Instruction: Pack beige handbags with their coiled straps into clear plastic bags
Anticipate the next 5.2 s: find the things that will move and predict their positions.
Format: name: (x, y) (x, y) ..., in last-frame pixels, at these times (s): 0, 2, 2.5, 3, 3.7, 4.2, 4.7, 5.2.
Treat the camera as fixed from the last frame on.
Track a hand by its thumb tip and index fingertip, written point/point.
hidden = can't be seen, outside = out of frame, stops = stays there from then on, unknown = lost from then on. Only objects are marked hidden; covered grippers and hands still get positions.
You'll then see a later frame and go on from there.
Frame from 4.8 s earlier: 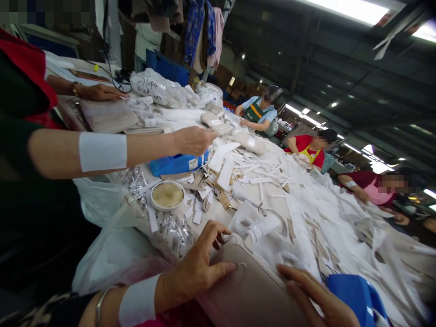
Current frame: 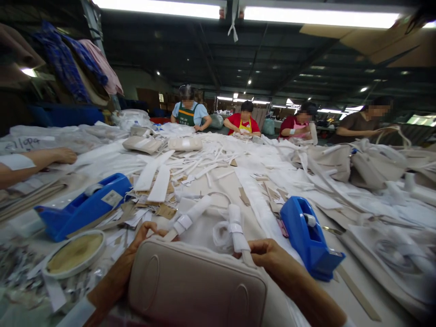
beige handbag with wrapped straps: (198, 283) (192, 291) (196, 275) (201, 275) (197, 278) (197, 283) (195, 279) (194, 276)
left hand: (160, 251)/(155, 234) (160, 255)/(161, 252) (172, 245)/(165, 246) (174, 246)/(176, 241) (179, 237)/(179, 228) (195, 226)/(189, 209) (189, 218)/(190, 209) (187, 212)/(186, 198)

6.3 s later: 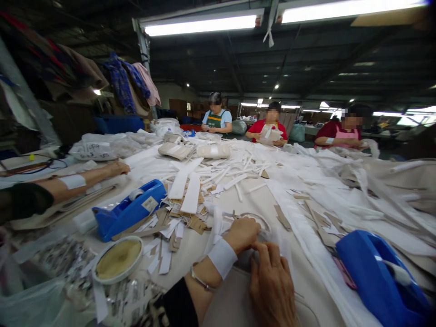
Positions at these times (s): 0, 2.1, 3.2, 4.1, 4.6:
beige handbag with wrapped straps: (238, 295) hidden (270, 301) stops
small brown cardboard piece: hidden (244, 180) (279, 194) (284, 206) (277, 211)
right hand: (259, 260)/(252, 249) (241, 168)/(244, 168) (283, 191)/(280, 190) (280, 194)/(279, 193) (275, 203)/(274, 196)

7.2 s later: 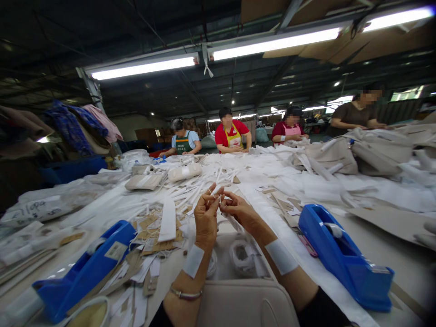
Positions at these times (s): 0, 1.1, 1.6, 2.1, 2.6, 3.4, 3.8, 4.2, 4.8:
small brown cardboard piece: (221, 205) (251, 217) hidden hidden hidden (238, 210) (233, 214) stops
left hand: (222, 199)/(215, 203) (223, 207)/(221, 206) (227, 233)/(232, 228) (236, 230)/(232, 225) (231, 226)/(228, 217) (223, 213)/(219, 210) (221, 213)/(213, 208) (226, 212)/(223, 205) (227, 206)/(230, 212)
right hand: (222, 210)/(218, 195) (240, 195)/(239, 190) (240, 222)/(238, 217) (240, 226)/(233, 220) (244, 213)/(241, 210) (238, 211)/(240, 213) (232, 215)/(236, 216) (231, 220)/(234, 220) (233, 222)/(234, 222)

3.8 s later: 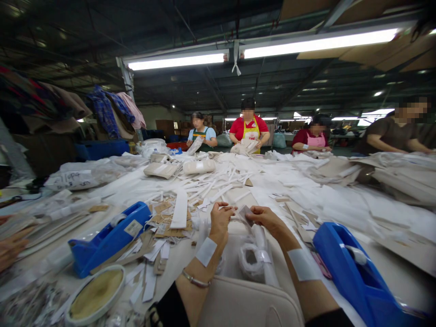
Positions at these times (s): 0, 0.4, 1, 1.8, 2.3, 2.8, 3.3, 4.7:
beige handbag with wrapped straps: (251, 302) (251, 302) (251, 302) (253, 305) (246, 299) (253, 314) (239, 302) (241, 288)
small brown cardboard piece: (246, 215) (245, 218) (246, 217) (255, 214) hidden hidden hidden hidden
left hand: (234, 212)/(227, 206) (239, 212)/(238, 204) (242, 206)/(244, 213) (247, 232)/(254, 231) (241, 226)/(250, 224) (233, 222)/(242, 224) (243, 238)/(243, 240) (243, 237)/(244, 240)
right hand: (245, 216)/(249, 218) (243, 220)/(246, 221) (246, 223)/(246, 223) (256, 216)/(257, 220) (249, 220)/(247, 228) (226, 293)/(213, 285) (246, 247)/(240, 247) (280, 205)/(283, 206)

